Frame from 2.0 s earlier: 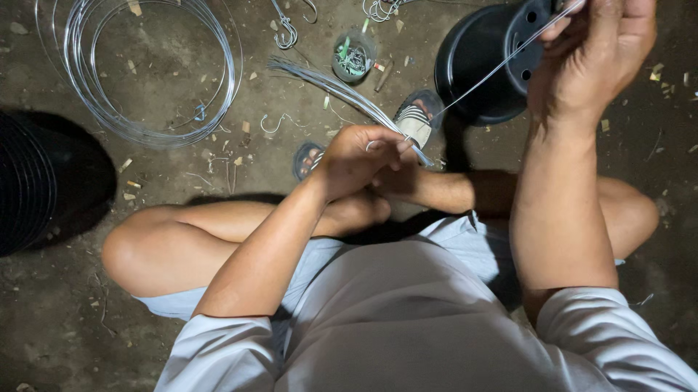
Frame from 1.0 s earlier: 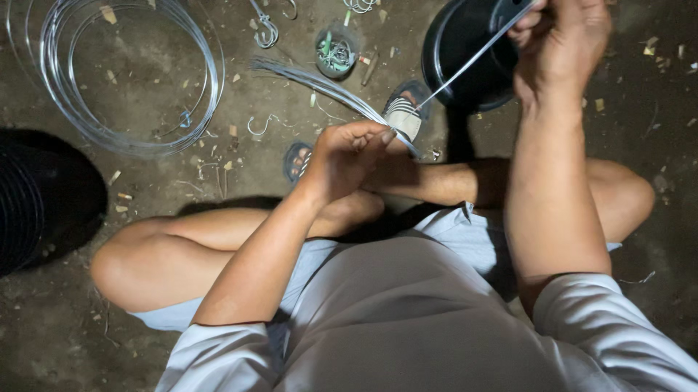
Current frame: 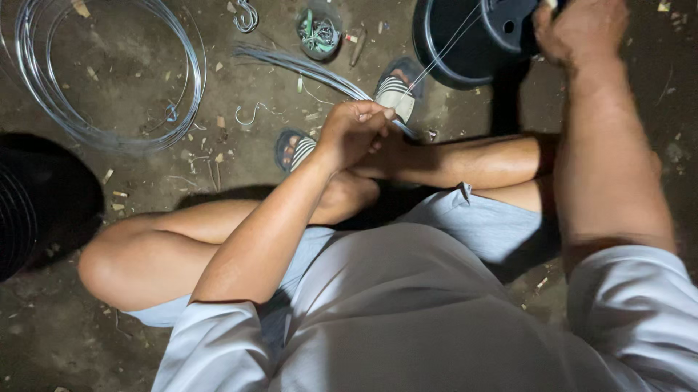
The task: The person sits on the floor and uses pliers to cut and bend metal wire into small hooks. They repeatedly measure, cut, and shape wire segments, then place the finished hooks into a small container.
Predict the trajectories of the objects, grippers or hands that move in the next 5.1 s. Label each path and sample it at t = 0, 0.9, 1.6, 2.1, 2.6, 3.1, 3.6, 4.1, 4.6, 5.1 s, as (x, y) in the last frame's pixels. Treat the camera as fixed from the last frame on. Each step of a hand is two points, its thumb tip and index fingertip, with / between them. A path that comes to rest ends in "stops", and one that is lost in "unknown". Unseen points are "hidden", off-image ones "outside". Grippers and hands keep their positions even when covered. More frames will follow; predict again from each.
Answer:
blue and cream pliers: (553, 5) (433, 143) (417, 134) (421, 131) (420, 130) (420, 133) (436, 122) (563, 18) outside outside
doubled wire with attached hook: (442, 52) (436, 52) (434, 47) (435, 44) (438, 45) (436, 49) (441, 44) (438, 23) outside outside
left hand: (393, 113)/(391, 124) (387, 114)/(389, 123) (384, 114)/(387, 121) (384, 111)/(390, 117) (385, 111)/(390, 118) (382, 113)/(383, 122) (382, 109)/(386, 111) (376, 94)/(380, 100) (388, 6)/(388, 15) outside
right hand: (550, 10)/(579, 3) (436, 163)/(440, 175) (419, 160)/(427, 157) (426, 157)/(425, 146) (420, 154)/(426, 145) (421, 158)/(429, 149) (438, 146)/(444, 144) (544, 41)/(567, 40) (535, 19)/(560, 15) (534, 32)/(558, 28)

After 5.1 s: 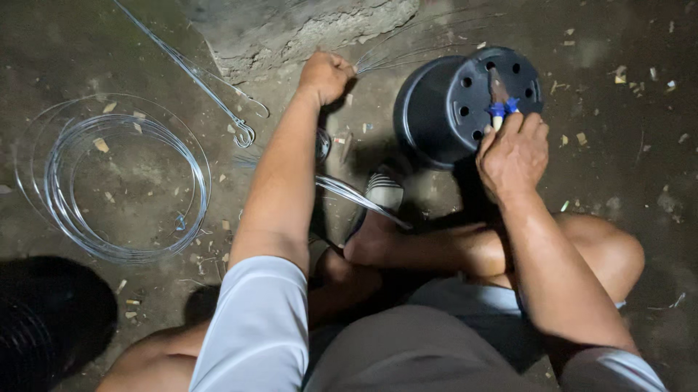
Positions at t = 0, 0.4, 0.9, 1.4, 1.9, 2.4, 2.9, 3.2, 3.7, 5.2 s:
blue and cream pliers: (504, 107) (496, 107) (479, 105) (440, 136) stops
doubled wire with attached hook: (406, 57) (370, 63) hidden hidden hidden hidden hidden hidden hidden hidden
doubled length of silver wire: hidden hidden hidden hidden hidden hidden (311, 176) (320, 189) (487, 211) (286, 194)
bundle of cut wires: (333, 185) (333, 185) (333, 185) (333, 185) (333, 185) (333, 185) (300, 173) (295, 182) (292, 192) (232, 238)
left hand: (355, 69)/(349, 73) (320, 75)/(306, 59) (212, 141)/(205, 133) (217, 204)/(205, 203) (237, 199)/(227, 196) (350, 208)/(363, 186) (351, 209)/(356, 191) (347, 206)/(349, 188) (347, 204)/(353, 193) (289, 196)/(297, 184)
right hand: (489, 131)/(510, 128) (492, 137)/(511, 131) (487, 135)/(512, 118) (449, 144)/(447, 136) (382, 211)/(381, 210) (392, 216)/(387, 215) (395, 221)/(392, 219) (411, 225)/(412, 216) (587, 253)/(583, 244) (364, 213)/(364, 219)

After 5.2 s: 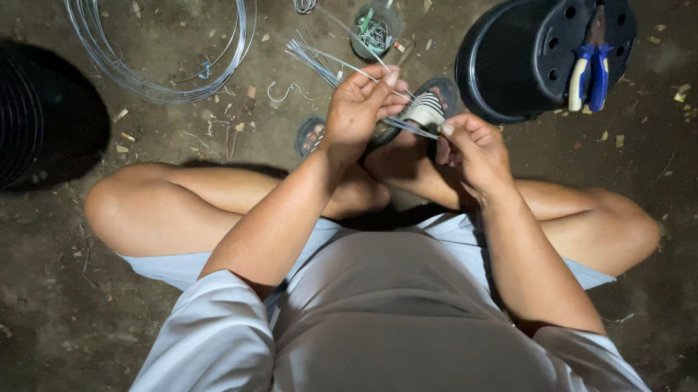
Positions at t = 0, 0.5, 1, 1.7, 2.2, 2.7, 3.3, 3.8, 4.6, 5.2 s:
doubled length of silver wire: (382, 78) (381, 85) (381, 79) (362, 69) (340, 74) (355, 63) (354, 64) (361, 39) (345, 25) (345, 27)
small wire S-hook: (284, 93) (284, 93) (284, 93) (284, 93) (284, 93) (284, 93) (270, 91) outside outside outside
left hand: (391, 78)/(396, 72) (396, 82)/(399, 81) (387, 83)/(396, 72) (358, 62)/(366, 51) (258, 17)/(263, 18) (257, 89)/(248, 83) (254, 87)/(250, 80) outside outside outside
right hand: (448, 126)/(443, 132) (428, 127)/(425, 130) (436, 122)/(431, 123) (411, 131)/(406, 136) (416, 146)/(415, 154) (432, 140)/(426, 145) (427, 137)/(423, 144) (437, 133)/(434, 137) (441, 150)/(432, 157) (441, 151)/(430, 156)

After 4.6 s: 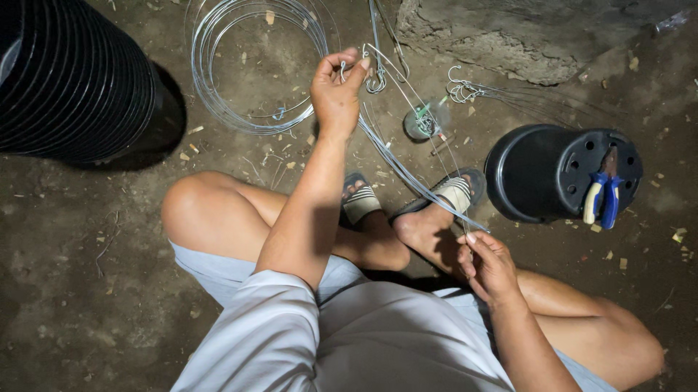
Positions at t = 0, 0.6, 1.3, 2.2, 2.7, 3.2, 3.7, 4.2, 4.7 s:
doubled length of silver wire: (425, 120) (425, 122) (423, 122) (425, 122) (438, 118) (453, 125) (477, 167) (500, 169) (517, 165)
small wire S-hook: (351, 62) (350, 65) (348, 67) (349, 69) (359, 72) (431, 126) (467, 173) (457, 181) (445, 190)
left hand: (363, 64)/(352, 60) (363, 62)/(352, 62) (361, 61)/(352, 62) (363, 62)/(355, 64) (370, 68)/(354, 58) (442, 130)/(439, 117) (464, 179)/(469, 166) (460, 195)/(467, 183) (454, 203)/(465, 189)
right hand: (472, 237)/(463, 241) (471, 238)/(460, 240) (471, 239)/(462, 242) (472, 237)/(461, 240) (470, 234)/(459, 235) (460, 194)/(450, 192) (478, 169)/(471, 167) (516, 154)/(507, 157) (561, 143)/(547, 147)

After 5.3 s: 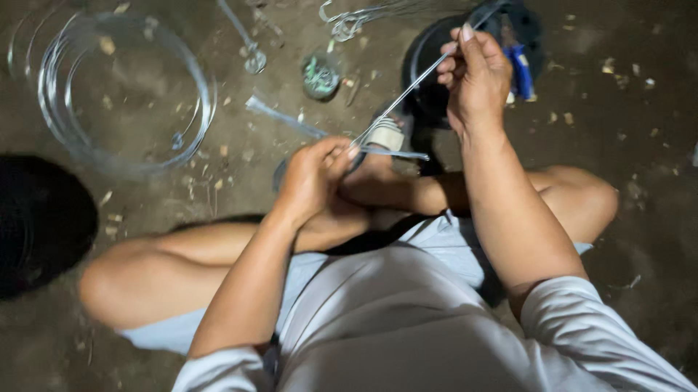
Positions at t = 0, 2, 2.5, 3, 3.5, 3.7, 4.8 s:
blue and cream pliers: (516, 59) hidden (531, 94) (425, 185) (416, 175) stops
doubled length of silver wire: (420, 79) (436, 105) (427, 102) (428, 105) stops
small wire S-hook: (347, 154) (372, 164) (373, 167) (368, 158) stops
left hand: (355, 154)/(354, 151) (383, 156)/(389, 161) (382, 153)/(387, 161) (386, 160)/(387, 162) (384, 162)/(386, 165) (375, 156)/(383, 156) (377, 162)/(385, 162)

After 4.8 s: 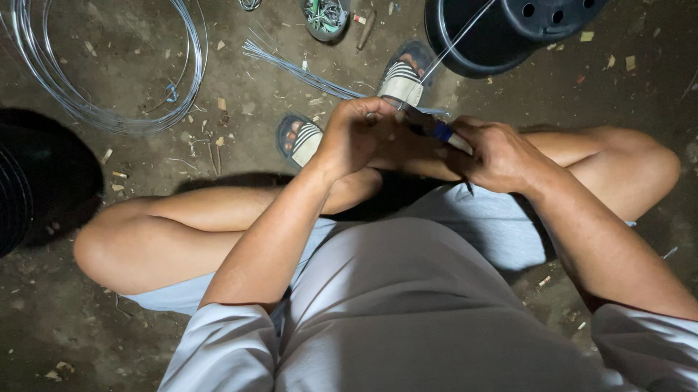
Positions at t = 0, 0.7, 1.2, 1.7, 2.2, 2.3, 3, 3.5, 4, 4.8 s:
blue and cream pliers: (441, 131) (441, 131) (439, 131) (439, 133) (439, 133) (441, 131) (442, 131) (441, 137) (521, 82) outside
small wire S-hook: (378, 115) (380, 114) (384, 114) (383, 116) (381, 117) (382, 117) (380, 124) (372, 124) (351, 127) (370, 167)
left hand: (388, 115)/(396, 116) (391, 121)/(399, 118) (389, 115)/(397, 114) (393, 126)/(400, 122) (385, 114)/(396, 117) (390, 124)/(396, 123) (394, 116)/(405, 120) (388, 114)/(401, 116) (371, 113)/(384, 113) (362, 138)/(383, 143)
right hand: (444, 159)/(450, 143) (446, 157)/(451, 140) (442, 157)/(449, 140) (446, 161)/(449, 141) (444, 159)/(451, 143) (443, 157)/(450, 139) (445, 155)/(447, 144) (445, 161)/(448, 150) (504, 98)/(523, 91) (529, 13)/outside

